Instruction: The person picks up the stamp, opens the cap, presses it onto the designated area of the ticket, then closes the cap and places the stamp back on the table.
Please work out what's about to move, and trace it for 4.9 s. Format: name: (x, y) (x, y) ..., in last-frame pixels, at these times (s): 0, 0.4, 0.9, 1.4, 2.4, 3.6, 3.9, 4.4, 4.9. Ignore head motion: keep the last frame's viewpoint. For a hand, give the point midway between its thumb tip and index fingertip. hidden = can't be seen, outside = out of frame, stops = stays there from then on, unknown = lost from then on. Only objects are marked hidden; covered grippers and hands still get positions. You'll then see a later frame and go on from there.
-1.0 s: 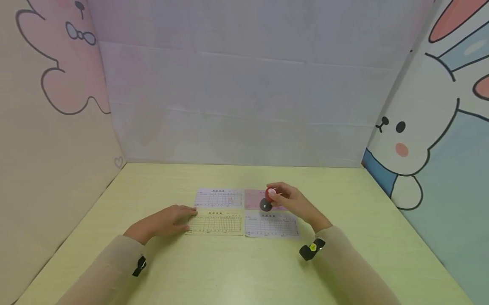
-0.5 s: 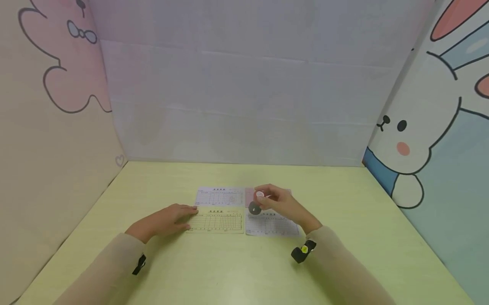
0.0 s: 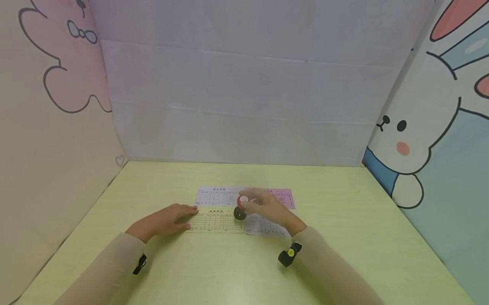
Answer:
red-handled stamp: (241, 207) (235, 212) (232, 214) stops
right hand: (238, 201) (231, 203) (228, 206) stops

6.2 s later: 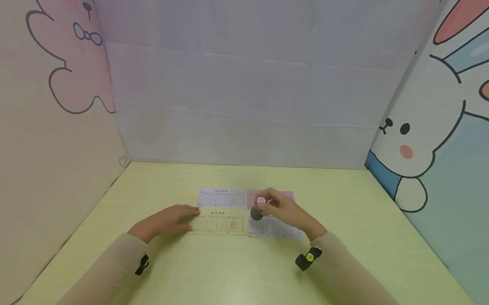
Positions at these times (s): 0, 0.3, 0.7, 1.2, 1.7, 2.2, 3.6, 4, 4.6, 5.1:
red-handled stamp: (258, 208) (265, 207) (273, 209) (279, 210) (284, 212) (289, 214) (291, 222) stops
left hand: (195, 220) (197, 217) (219, 214) (244, 221) (250, 224) stops
right hand: (255, 202) (262, 200) (270, 202) (277, 203) (282, 205) (287, 207) (289, 215) stops

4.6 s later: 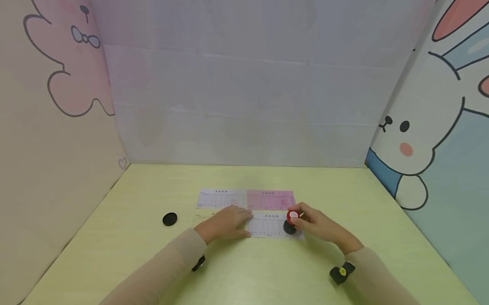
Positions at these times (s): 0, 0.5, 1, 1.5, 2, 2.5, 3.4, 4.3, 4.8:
red-handled stamp: (291, 222) (291, 222) (291, 222) (292, 223) (292, 223) (292, 222) (295, 217) (296, 213) (297, 213)
right hand: (289, 218) (289, 218) (289, 217) (289, 218) (289, 217) (289, 217) (293, 214) (295, 208) (296, 209)

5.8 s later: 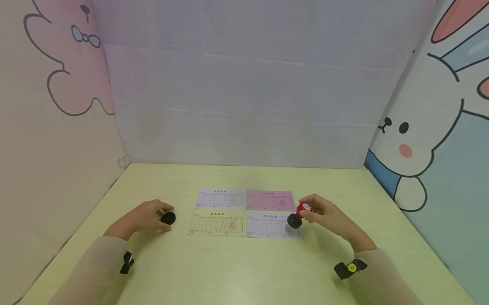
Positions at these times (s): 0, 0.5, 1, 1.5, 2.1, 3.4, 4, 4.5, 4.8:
red-handled stamp: (299, 215) (298, 215) (297, 215) (294, 215) (287, 214) (269, 215) (265, 217) stops
round black stamp cap: (168, 218) (169, 218) (175, 212) (188, 211) (211, 209) (244, 216) (249, 218) (250, 216) (250, 214)
left hand: (171, 220) (171, 221) (178, 214) (191, 212) (213, 211) (245, 218) (252, 221) (251, 217) (252, 215)
right hand: (299, 209) (299, 209) (297, 209) (295, 209) (290, 208) (276, 214) (271, 218) stops

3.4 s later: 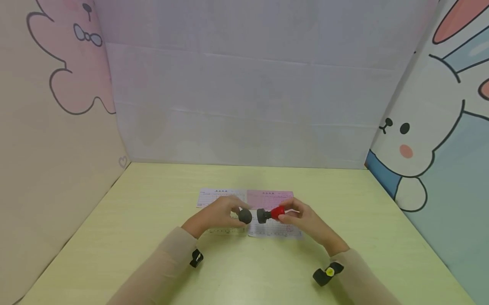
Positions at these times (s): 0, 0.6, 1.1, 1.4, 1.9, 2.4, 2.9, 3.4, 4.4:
red-handled stamp: (270, 215) (266, 217) (265, 216) (266, 214) (267, 212) (267, 212) (267, 211) (272, 208) (303, 215)
round black stamp cap: (245, 216) (251, 218) (252, 216) (252, 213) (254, 211) (255, 211) (254, 210) (259, 208) (298, 221)
left hand: (247, 218) (253, 220) (253, 217) (254, 214) (256, 212) (257, 212) (256, 211) (255, 210) (231, 208)
right hand: (277, 214) (273, 217) (272, 216) (272, 214) (273, 213) (273, 212) (273, 210) (278, 207) (303, 205)

